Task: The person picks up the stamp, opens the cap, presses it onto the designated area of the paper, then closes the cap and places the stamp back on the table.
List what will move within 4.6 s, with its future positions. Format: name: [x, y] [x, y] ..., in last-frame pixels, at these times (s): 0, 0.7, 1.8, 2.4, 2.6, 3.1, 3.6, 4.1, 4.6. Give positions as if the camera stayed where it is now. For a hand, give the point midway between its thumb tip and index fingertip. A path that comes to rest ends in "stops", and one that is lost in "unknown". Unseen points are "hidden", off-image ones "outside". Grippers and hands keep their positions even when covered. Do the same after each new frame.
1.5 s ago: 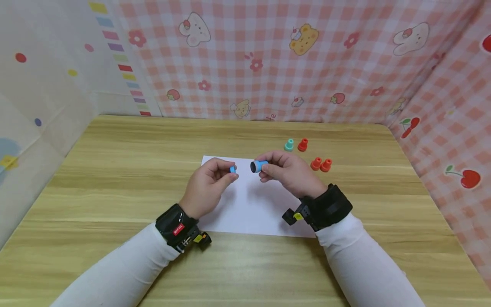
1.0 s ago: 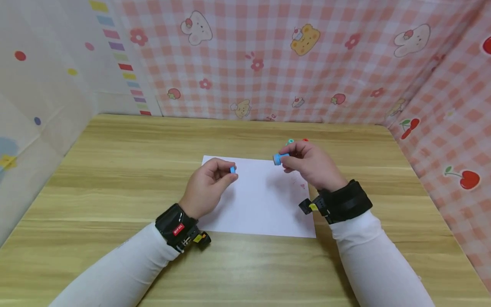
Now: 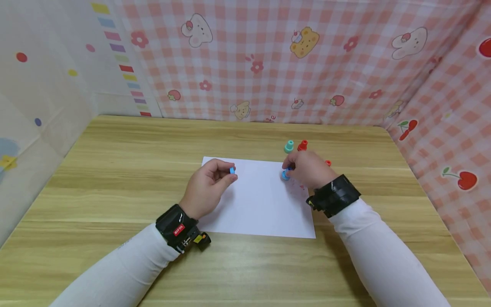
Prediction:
blue stamp: [285, 175] [284, 176] [283, 178] [284, 178] [285, 179] [289, 166] [269, 169] [254, 178] [253, 179]
blue stamp cap: [232, 171] [232, 170] [232, 172] [232, 173] [232, 173] [235, 174] [241, 174] [246, 178] [246, 180]
left hand: [235, 171] [235, 171] [235, 172] [235, 173] [235, 173] [237, 175] [243, 175] [247, 179] [248, 180]
right hand: [281, 173] [280, 176] [279, 176] [279, 176] [279, 176] [284, 166] [269, 168] [255, 178] [253, 180]

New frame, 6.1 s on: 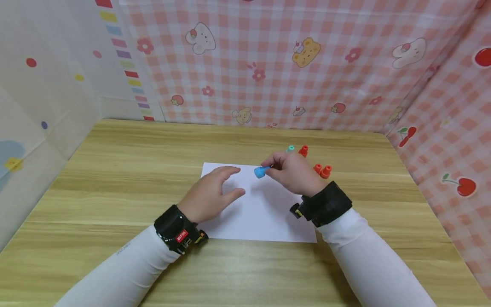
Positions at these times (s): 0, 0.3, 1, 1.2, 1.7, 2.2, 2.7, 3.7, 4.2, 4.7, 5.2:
blue stamp: [262, 171] [272, 157] [277, 152] stops
blue stamp cap: [258, 173] [269, 159] [277, 156] stops
red stamp: [318, 168] [318, 168] [318, 168] [318, 168] [318, 168] [318, 168] [318, 168] [316, 171] [314, 169] [300, 170] [282, 176]
red stamp cap: [315, 174] [315, 174] [315, 174] [315, 174] [315, 174] [315, 174] [315, 174] [314, 174] [311, 171] [297, 172] [279, 177]
right hand: [260, 171] [270, 155] [274, 148] [275, 148] [275, 148] [280, 144] [308, 162] [310, 168] [308, 166] [295, 168] [278, 174]

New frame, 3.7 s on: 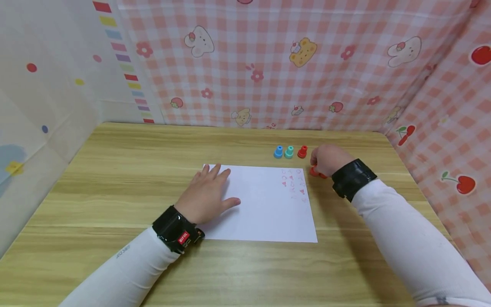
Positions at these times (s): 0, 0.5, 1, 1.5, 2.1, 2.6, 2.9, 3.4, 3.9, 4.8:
red stamp: [315, 170] [312, 168] [298, 168] [280, 174] [251, 180] [244, 180] stops
red stamp cap: [313, 173] [310, 170] [295, 171] [277, 176] [247, 181] [238, 182] stops
right hand: [310, 168] [307, 166] [294, 168] [277, 174] [252, 178] [243, 179] stops

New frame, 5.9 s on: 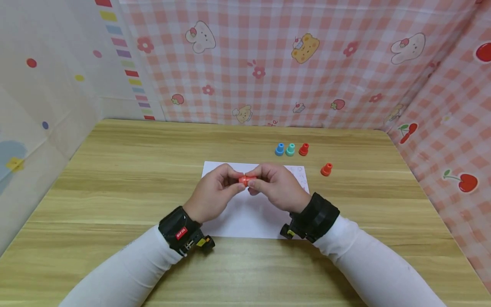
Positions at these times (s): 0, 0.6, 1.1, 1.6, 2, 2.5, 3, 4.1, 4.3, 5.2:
red stamp: [248, 180] [256, 176] [288, 173] [289, 182] [286, 184] [286, 184] [285, 185] [289, 168] [279, 172] [257, 186]
red stamp cap: [242, 180] [239, 177] [238, 177] [238, 176] [239, 177] [238, 177] [240, 177] [240, 177] [242, 178] [250, 186]
right hand: [245, 180] [254, 173] [283, 171] [285, 182] [283, 182] [283, 184] [282, 184] [287, 168] [278, 173] [258, 186]

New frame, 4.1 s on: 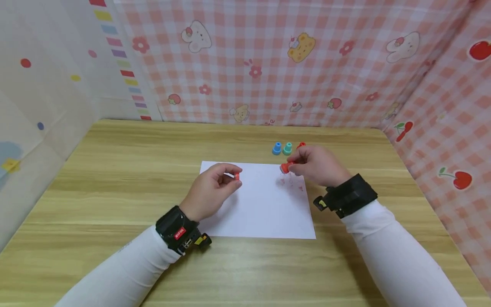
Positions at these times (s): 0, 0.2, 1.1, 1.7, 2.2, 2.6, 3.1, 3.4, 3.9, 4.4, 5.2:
red stamp: [286, 167] [276, 172] [254, 185] [250, 185] [246, 176] [260, 152] [263, 148] stops
red stamp cap: [237, 177] [239, 178] [247, 186] [245, 184] [241, 177] [257, 155] [262, 152] stops
left hand: [241, 177] [242, 178] [249, 186] [247, 186] [243, 177] [230, 176] [225, 178] [226, 178] unknown
right hand: [284, 167] [275, 173] [256, 186] [251, 185] [249, 175] [259, 151] [261, 146] [261, 146] [260, 146] [283, 142] [314, 168]

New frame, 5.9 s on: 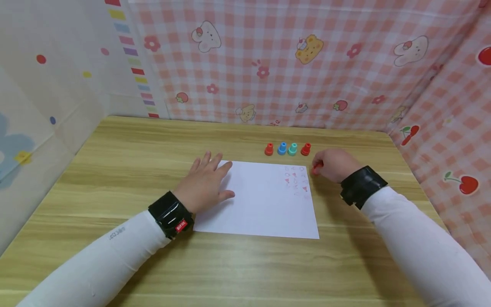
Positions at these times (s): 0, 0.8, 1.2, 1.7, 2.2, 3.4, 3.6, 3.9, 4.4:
red stamp: [317, 168] [283, 173] [270, 178] [260, 183] [259, 183] [261, 182] [262, 182] [266, 174] [286, 173]
red stamp cap: [314, 171] [280, 175] [267, 180] [256, 184] [254, 184] [255, 181] [253, 181] [248, 177] [243, 177]
left hand: [233, 177] [247, 179] [253, 181] [258, 184] [257, 183] [254, 182] [254, 182] [251, 178] [246, 177]
right hand: [309, 170] [276, 174] [265, 179] [256, 184] [255, 184] [255, 183] [257, 184] [263, 174] [281, 171]

